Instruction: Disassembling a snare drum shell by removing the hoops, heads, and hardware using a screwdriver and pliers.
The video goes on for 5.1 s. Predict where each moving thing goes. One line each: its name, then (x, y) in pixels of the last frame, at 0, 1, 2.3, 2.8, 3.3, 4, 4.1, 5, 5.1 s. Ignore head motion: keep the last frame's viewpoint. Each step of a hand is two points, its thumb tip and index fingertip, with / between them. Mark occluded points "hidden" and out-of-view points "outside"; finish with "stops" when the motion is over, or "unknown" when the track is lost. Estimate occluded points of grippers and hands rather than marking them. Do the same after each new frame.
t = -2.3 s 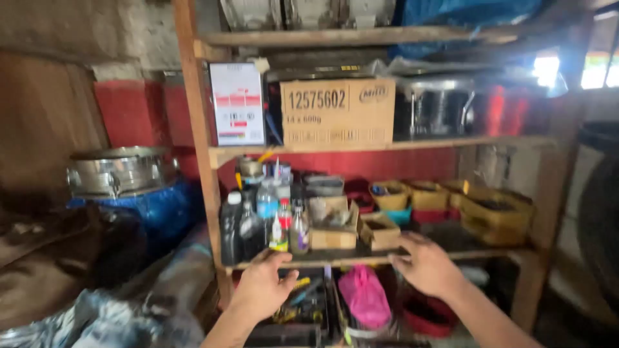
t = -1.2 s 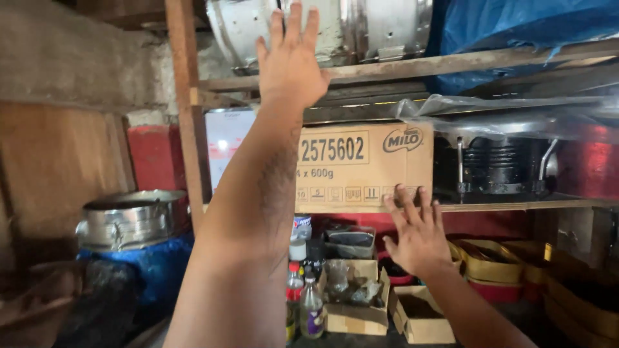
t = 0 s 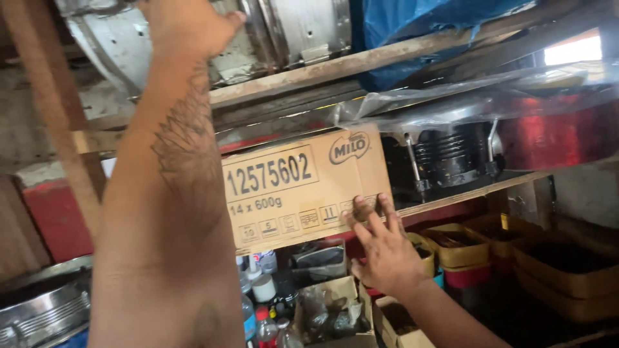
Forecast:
snare drum with heads and chrome hoops: (227, 39) hidden (203, 124) (79, 295) hidden hidden hidden hidden hidden
right hand: (346, 263)/(343, 211) (360, 278)/(348, 219) (265, 159)/(278, 71) outside outside unknown

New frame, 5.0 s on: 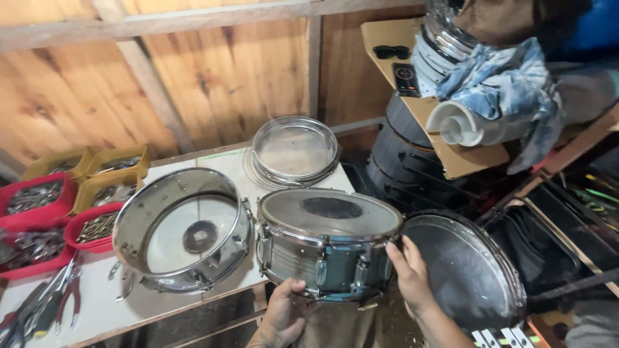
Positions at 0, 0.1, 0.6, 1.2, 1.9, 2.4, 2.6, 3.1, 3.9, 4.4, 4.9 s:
snare drum with heads and chrome hoops: (329, 244) (328, 244) (325, 228) (319, 193) (309, 187) (316, 184) (324, 184) (325, 187) (328, 187) (329, 187) (333, 186)
open metal drum shell: (184, 230) (184, 230) (184, 230) (184, 230) (184, 230) (187, 224) (190, 218) (190, 220) (195, 222) (194, 214) (191, 214)
left hand: (304, 285)/(301, 287) (306, 281)/(301, 284) (302, 250)/(302, 256) (288, 195)/(302, 208) (263, 180)/(277, 210) (193, 258)/(194, 272) (197, 246)/(200, 265) (190, 247)/(182, 273) (182, 259)/(189, 270) (185, 247)/(194, 258) (183, 249)/(189, 258)
right hand: (392, 246)/(402, 235) (388, 245)/(401, 232) (381, 227)/(394, 206) (362, 183)/(372, 165) (338, 165)/(347, 149) (352, 153)/(361, 141) (357, 154)/(366, 144) (362, 156)/(371, 145) (365, 153)/(375, 145) (368, 153)/(378, 145) (374, 154)/(385, 146)

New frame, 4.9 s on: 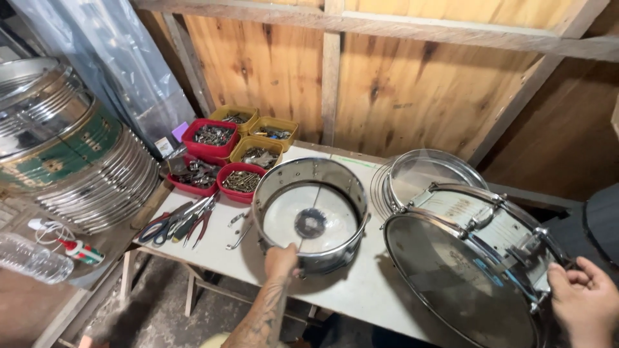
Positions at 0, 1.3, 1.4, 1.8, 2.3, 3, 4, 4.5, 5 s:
snare drum with heads and chrome hoops: (469, 264) (485, 280) (486, 280) (487, 281) (484, 278) (482, 277) (483, 279) stops
open metal drum shell: (310, 214) (328, 211) (327, 209) (330, 199) (331, 199) (330, 198) (325, 204) (320, 209) (317, 211)
left hand: (292, 246)/(293, 256) (310, 247)/(295, 245) (303, 239)/(292, 234) (284, 222)/(261, 230) (304, 233)/(302, 241) (329, 248)/(309, 225) (337, 247)/(316, 245) (349, 251)/(328, 255) (356, 259)/(341, 254)
right hand: (556, 262)/(580, 259) (585, 300)/(611, 298) (585, 299)/(611, 297) (588, 305)/(614, 301) (584, 296)/(610, 294) (579, 292)/(607, 291) (583, 295)/(609, 292) (585, 295)/(611, 293) (588, 301)/(614, 299)

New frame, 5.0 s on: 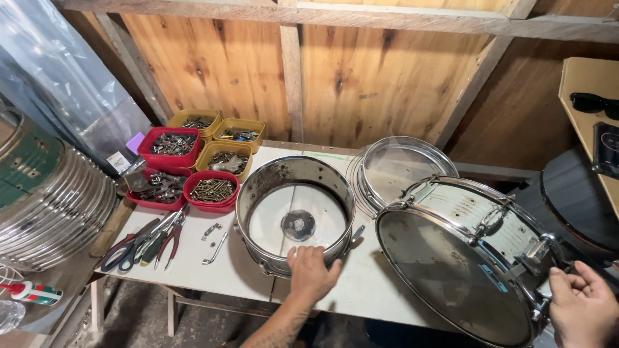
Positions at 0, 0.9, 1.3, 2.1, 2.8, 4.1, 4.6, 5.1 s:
snare drum with heads and chrome hoops: (465, 260) (461, 256) (463, 257) (465, 260) (470, 257) (440, 249) (414, 260) (413, 252)
open metal drum shell: (295, 216) (308, 213) (303, 201) (296, 187) (297, 186) (295, 171) stops
left hand: (340, 259)/(324, 255) (274, 228)/(234, 229) (269, 222)/(238, 202) (291, 216)/(259, 225) (282, 208)/(256, 210) unknown
right hand: (556, 268)/(578, 262) (550, 258)/(571, 255) (552, 261)/(573, 257) (559, 271)/(581, 267) (561, 272)/(584, 267) (509, 239)/(525, 226) (464, 237)/(473, 215) (461, 233)/(473, 214)

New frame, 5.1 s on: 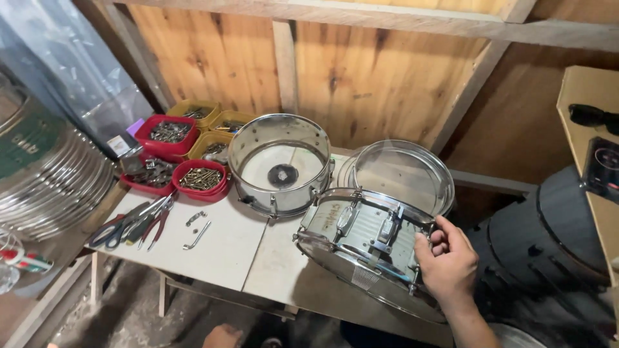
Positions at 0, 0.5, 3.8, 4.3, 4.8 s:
blue-handled scissors: (118, 228) (118, 228) hidden (270, 250) (329, 259)
left hand: (241, 332)/(237, 335) (209, 291)/(202, 295) unknown
right hand: (421, 236)/(436, 218) (420, 231)/(441, 223) (422, 260)/(439, 247) (399, 272)/(424, 253) (400, 275)/(422, 255)

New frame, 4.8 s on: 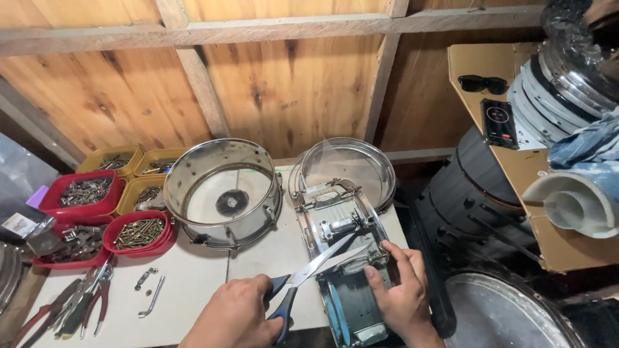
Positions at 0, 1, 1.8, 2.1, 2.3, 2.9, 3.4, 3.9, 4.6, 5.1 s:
snare drum with heads and chrome hoops: (346, 261) (350, 260) (350, 265) (350, 266) (351, 267) (361, 267) (357, 267) (352, 271) (348, 262) (352, 256)
blue-handled scissors: (302, 276) (316, 265) (304, 266) (307, 265) (306, 266) (277, 271) (290, 268) (271, 257) (172, 323) (68, 317)
left hand: (279, 323)/(266, 301) (294, 300)/(287, 293) (278, 297)/(274, 298) (284, 301)/(281, 293) (287, 301)/(281, 288) (253, 302)/(247, 300) (268, 305)/(262, 293) (268, 297)/(252, 287) (188, 331)/(185, 344) (88, 323)/(81, 345)
right hand: (370, 269)/(384, 244) (378, 269)/(391, 244) (361, 251)/(375, 211) (363, 258)/(376, 214) (363, 258)/(376, 214) (381, 244)/(389, 212) (379, 253)/(388, 218) (347, 218)/(359, 228) (381, 209)/(385, 205) (395, 200)/(389, 207)

